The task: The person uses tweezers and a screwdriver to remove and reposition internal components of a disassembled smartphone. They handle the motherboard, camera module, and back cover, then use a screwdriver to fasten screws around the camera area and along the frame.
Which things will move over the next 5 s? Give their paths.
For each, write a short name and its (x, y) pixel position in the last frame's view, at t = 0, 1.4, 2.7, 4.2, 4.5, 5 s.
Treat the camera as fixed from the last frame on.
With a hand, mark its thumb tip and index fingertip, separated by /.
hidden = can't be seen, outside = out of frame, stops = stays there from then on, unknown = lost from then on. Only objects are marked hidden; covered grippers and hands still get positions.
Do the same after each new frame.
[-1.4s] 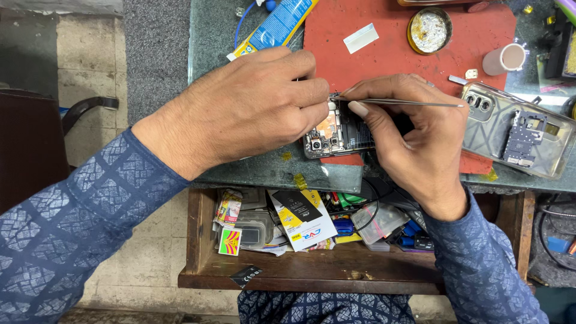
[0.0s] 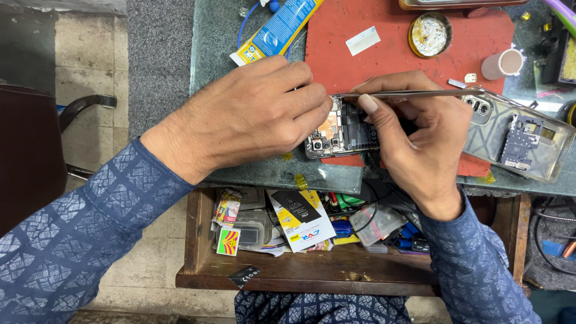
metal tweezers: (409, 94) (400, 102) (399, 105) (391, 63) (400, 74) (396, 80)
left hand: (310, 114)/(309, 108) (304, 118)/(319, 99) (303, 116)/(317, 98) (297, 113)/(301, 105) (304, 105)/(305, 100) (301, 104)/(305, 99)

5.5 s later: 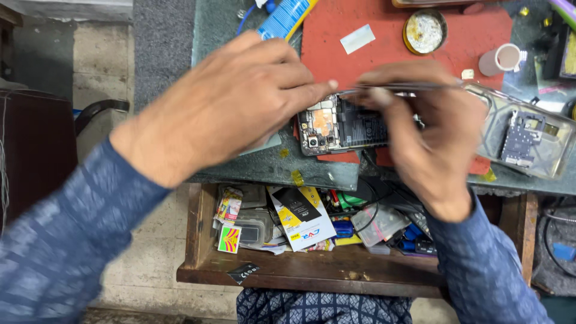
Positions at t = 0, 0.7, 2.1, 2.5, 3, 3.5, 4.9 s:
metal tweezers: (400, 87) (448, 181) (468, 150) (449, 152) (433, 153) (420, 154) (361, 189)
left hand: (289, 106)/(325, 85) (391, 304)/(431, 288) (366, 225)/(367, 213) (322, 163)/(320, 137) (319, 160)/(316, 136) (319, 160)/(319, 134) (321, 177)/(315, 149)
right hand: (382, 92)/(376, 80) (413, 146)/(418, 143) (449, 139)/(432, 134) (432, 140)/(418, 135) (415, 143)/(404, 135) (405, 144)/(396, 138) (346, 172)/(350, 145)

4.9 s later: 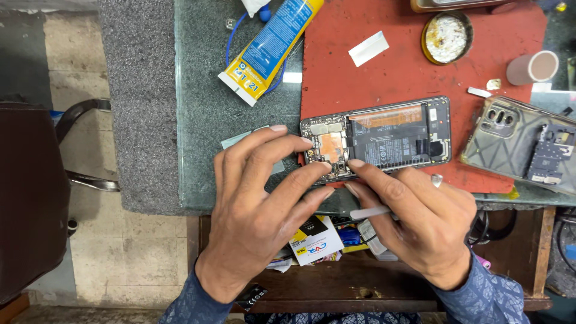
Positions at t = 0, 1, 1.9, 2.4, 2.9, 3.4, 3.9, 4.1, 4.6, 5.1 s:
disassembled smartphone: (375, 140) (375, 139) (373, 142) (356, 140) (357, 131) (342, 147) (343, 133) (340, 131) (333, 132) (341, 132)
metal tweezers: (373, 212) (349, 228) (449, 105) (360, 58) (354, 58) stops
black motherboard cover plate: (552, 155) (552, 155) (552, 155) (552, 155) (552, 155) (552, 155) (552, 155) (560, 154) (562, 154) outside
left hand: (328, 194)/(321, 167) (325, 198)/(321, 167) (317, 182)/(310, 152) (314, 174)/(293, 110) (309, 162)/(260, 93) (318, 142)/(326, 98) (308, 137)/(320, 91) (319, 154)/(312, 102) (331, 172)/(306, 107) (324, 165)/(329, 92)
right hand: (353, 186)/(359, 160) (360, 193)/(337, 174) (429, 135)/(440, 100) (363, 130)/(375, 71) (363, 115)/(366, 87) (454, 162)/(445, 151) (511, 165)/(565, 148) (493, 161)/(566, 132) (523, 158)/(550, 141) (571, 157)/outside

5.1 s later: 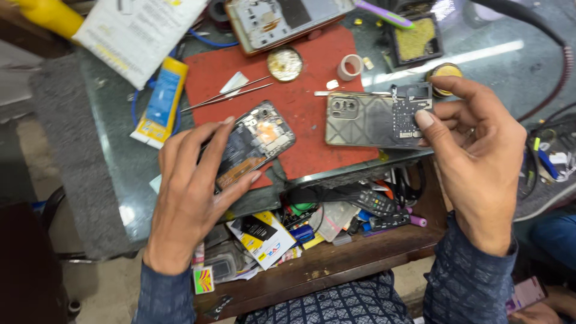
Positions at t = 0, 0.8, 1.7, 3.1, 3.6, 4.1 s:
black motherboard cover plate: (411, 113) (266, 133) (261, 135) (261, 131) stops
left hand: (253, 177)/(229, 121) (272, 173)/(249, 119) (276, 172)/(267, 134) (281, 176)/(265, 132) (277, 171)/(263, 120) (276, 170)/(257, 115)
right hand: (420, 117)/(435, 81) (291, 139)/(282, 99) (288, 141)/(281, 102) (298, 164)/(289, 127) (308, 173)/(299, 146) (297, 171)/(295, 144)

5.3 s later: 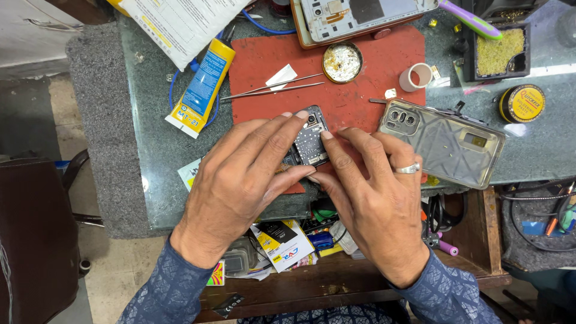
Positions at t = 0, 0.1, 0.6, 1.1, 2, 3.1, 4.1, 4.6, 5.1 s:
disassembled smartphone: (274, 148) (273, 148) (285, 145) (289, 145) (283, 146) (289, 148) (292, 152) (293, 152) (288, 145)
black motherboard cover plate: (311, 139) (310, 139) (316, 136) (317, 134) (319, 130) (323, 134) (330, 138) (331, 138) (325, 131)
left hand: (308, 174)/(298, 115) (308, 173)/(300, 112) (314, 171)/(300, 101) (318, 170)/(294, 99) (312, 200)/(312, 151) (320, 195)/(321, 154) (323, 195)/(325, 156) (321, 195)/(322, 158) (319, 191)/(318, 152)
right hand: (318, 178)/(329, 136) (317, 177)/(329, 136) (348, 182)/(347, 162) (336, 187)/(340, 152) (358, 186)/(332, 151) (350, 123)/(336, 106) (318, 96)/(315, 97) (333, 104)/(317, 96) (334, 92)/(320, 85)

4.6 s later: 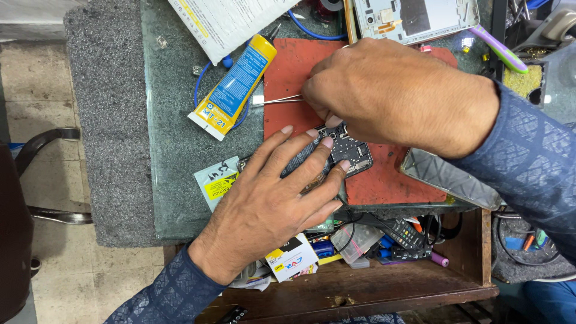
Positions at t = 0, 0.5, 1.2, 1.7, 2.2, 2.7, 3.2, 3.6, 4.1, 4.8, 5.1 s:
disassembled smartphone: (308, 160) (305, 153) (307, 154) (302, 149) (300, 147) (304, 149) (305, 151) (307, 151) (307, 151) (307, 175) (307, 182)
black motherboard cover plate: (349, 149) (345, 141) (347, 143) (342, 141) (336, 138) (337, 140) (337, 141) (339, 143) (338, 142) (330, 136) (317, 139)
left hand: (335, 206)/(340, 168) (332, 202)/(337, 162) (333, 197)/(335, 169) (329, 193)/(332, 167) (320, 190)/(335, 161) (315, 192)/(336, 160) (312, 193)/(336, 159) (313, 198)/(335, 163) (314, 177)/(317, 139) (322, 151)/(305, 133) (317, 156)/(301, 135)
right hand: (352, 115)/(337, 105) (358, 104)/(344, 95) (362, 101)/(346, 97) (387, 172)/(364, 136) (375, 179)/(355, 144) (357, 194)/(345, 164) (354, 196)/(345, 171) (336, 195)/(341, 171) (332, 191)/(335, 170) (362, 173)/(373, 156) (346, 162)/(347, 118)

